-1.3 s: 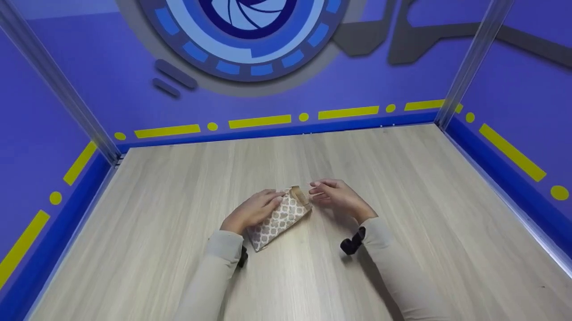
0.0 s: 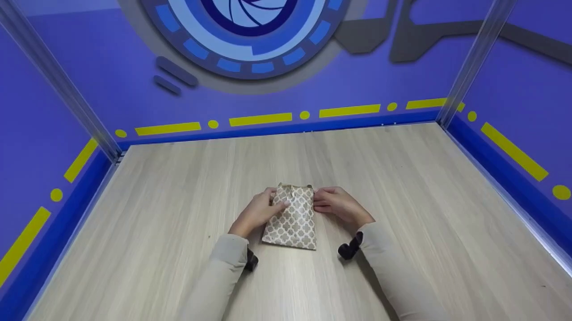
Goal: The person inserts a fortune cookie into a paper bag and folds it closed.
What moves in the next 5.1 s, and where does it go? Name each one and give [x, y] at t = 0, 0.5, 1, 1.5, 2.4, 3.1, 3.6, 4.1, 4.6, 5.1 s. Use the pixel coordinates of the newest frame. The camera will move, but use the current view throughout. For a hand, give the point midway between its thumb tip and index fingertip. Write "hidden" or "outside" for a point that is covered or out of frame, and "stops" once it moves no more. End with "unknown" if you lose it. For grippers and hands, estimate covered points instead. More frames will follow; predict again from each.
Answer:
patterned paper bag: [291, 218] [296, 215] [301, 211] [301, 210] [300, 210] [300, 211] [300, 216] [300, 221] stops
left hand: [287, 198] [288, 197] [289, 189] [292, 187] [289, 188] [288, 187] [289, 192] [290, 196] stops
right hand: [316, 198] [312, 191] [314, 184] [313, 183] [314, 185] [317, 186] [318, 189] [319, 194] stops

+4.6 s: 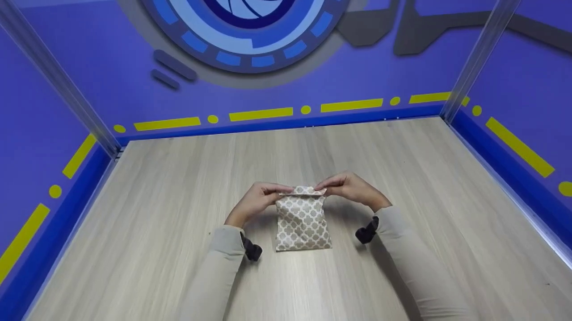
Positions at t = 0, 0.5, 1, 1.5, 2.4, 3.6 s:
right hand: [323, 194] [322, 195] [315, 188] [304, 189] [314, 187] [321, 188]

